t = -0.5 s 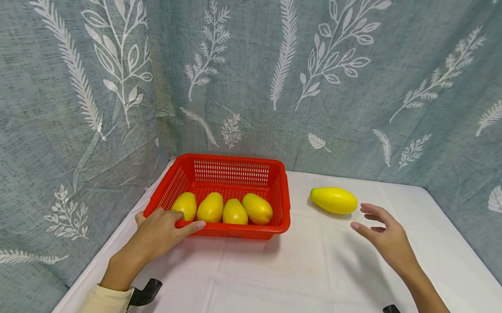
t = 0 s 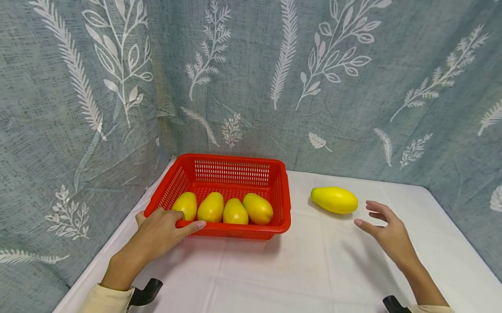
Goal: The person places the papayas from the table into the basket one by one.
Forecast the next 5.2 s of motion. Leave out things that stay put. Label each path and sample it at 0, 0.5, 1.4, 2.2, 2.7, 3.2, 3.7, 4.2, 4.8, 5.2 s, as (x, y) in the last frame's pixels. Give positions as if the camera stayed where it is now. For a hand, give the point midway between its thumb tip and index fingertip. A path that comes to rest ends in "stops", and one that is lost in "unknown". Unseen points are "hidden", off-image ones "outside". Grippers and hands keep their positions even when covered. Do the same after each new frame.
large yellow papaya with green tip: (335, 200) (335, 200) (332, 196) (329, 196) (320, 183) (295, 175) (269, 175) (254, 174) (238, 176) (237, 178)
right hand: (346, 208) (339, 203) (323, 193) (320, 196) (311, 183) (287, 176) (262, 176) (248, 175) (231, 176) (228, 178)

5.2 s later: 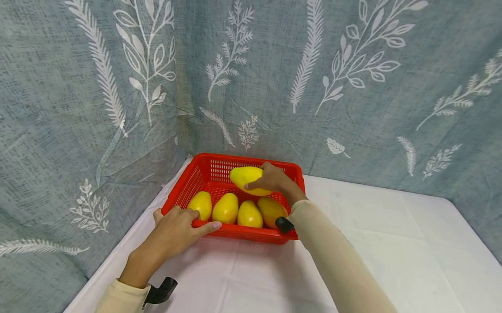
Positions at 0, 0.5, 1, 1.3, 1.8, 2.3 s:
right hand: (243, 180) (242, 182) (243, 181) (243, 183) (247, 174) (292, 190)

